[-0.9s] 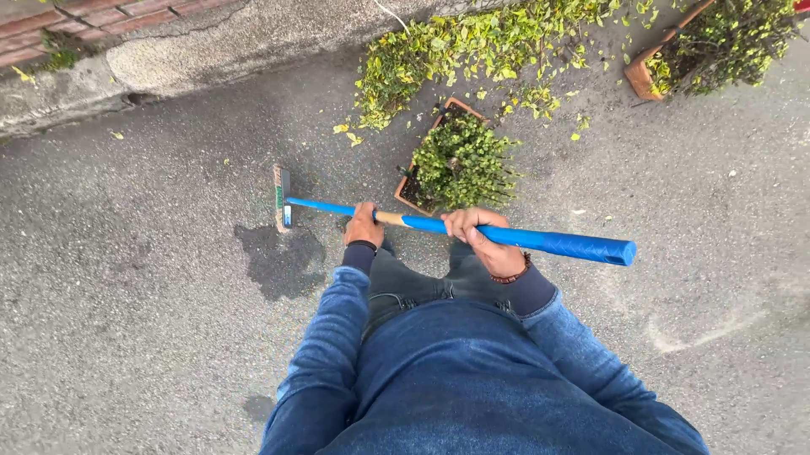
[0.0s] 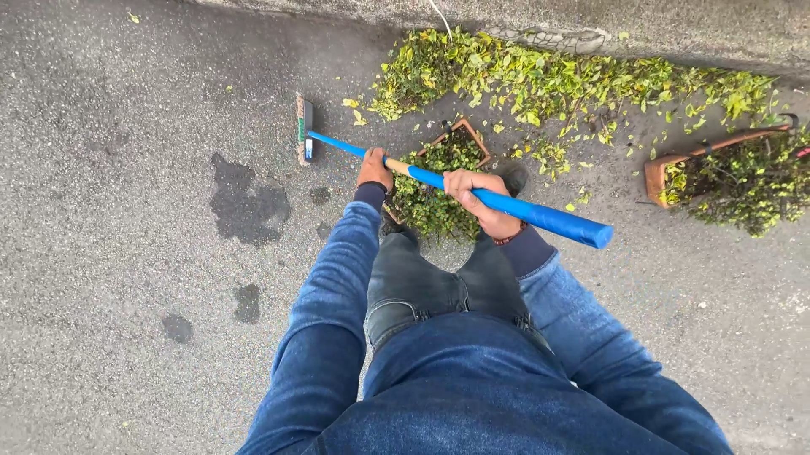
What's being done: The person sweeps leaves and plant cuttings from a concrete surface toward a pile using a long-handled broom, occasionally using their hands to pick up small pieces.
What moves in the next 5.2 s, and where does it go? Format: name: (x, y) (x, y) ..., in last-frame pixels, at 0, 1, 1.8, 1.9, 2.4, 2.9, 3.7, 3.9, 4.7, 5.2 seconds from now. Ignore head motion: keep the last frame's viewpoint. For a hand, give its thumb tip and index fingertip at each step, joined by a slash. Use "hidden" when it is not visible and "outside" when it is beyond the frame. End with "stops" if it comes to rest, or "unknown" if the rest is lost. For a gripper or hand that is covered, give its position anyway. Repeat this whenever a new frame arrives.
blue long-handled broom: (400, 167) (512, 143) (449, 175) (428, 190) (545, 129) (454, 175) (436, 134) (517, 81) (571, 121) (595, 185)
left hand: (385, 167)/(386, 159) (461, 156)/(463, 153) (425, 173)/(413, 172) (406, 186)/(400, 188) (531, 127)/(524, 128) (437, 181)/(435, 181) (425, 141)/(426, 138) (508, 82)/(508, 85) (550, 135)/(554, 130) (564, 177)/(556, 178)
right hand: (461, 186)/(468, 208) (690, 138)/(681, 150) (584, 186)/(582, 202) (531, 200)/(533, 211) (733, 200)/(721, 220) (545, 195)/(552, 208) (514, 151)/(521, 165) (618, 130)/(608, 143) (756, 145)/(738, 174) outside/(806, 290)

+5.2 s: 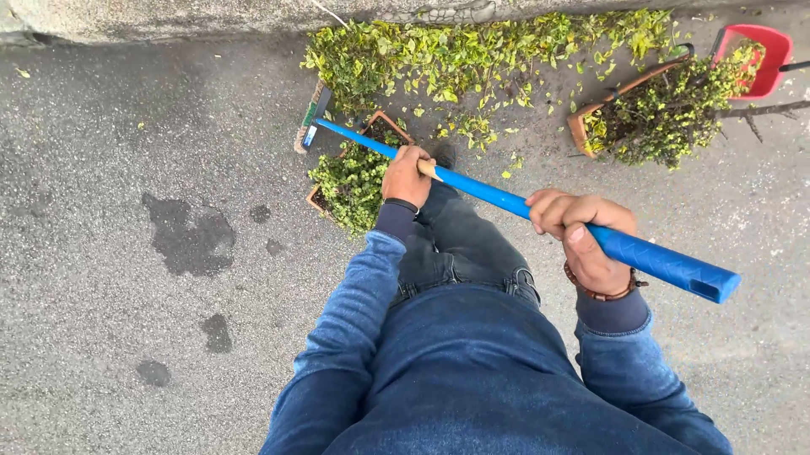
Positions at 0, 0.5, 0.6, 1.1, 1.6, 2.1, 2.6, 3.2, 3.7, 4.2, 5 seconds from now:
blue long-handled broom: (429, 169) (330, 117) (337, 110) (563, 85) (667, 79) (768, 2) outside outside outside outside outside
left hand: (433, 160)/(426, 162) (356, 102)/(357, 113) (367, 87)/(373, 110) (631, 48)/(597, 73) outside outside outside outside outside outside (738, 1)/outside
right hand: (572, 227)/(570, 243) (599, 265)/(609, 244) (620, 250)/(623, 234) (705, 215)/(700, 201) (630, 75)/(640, 83) (697, 8)/(710, 15) outside outside outside outside (791, 18)/(798, 0)

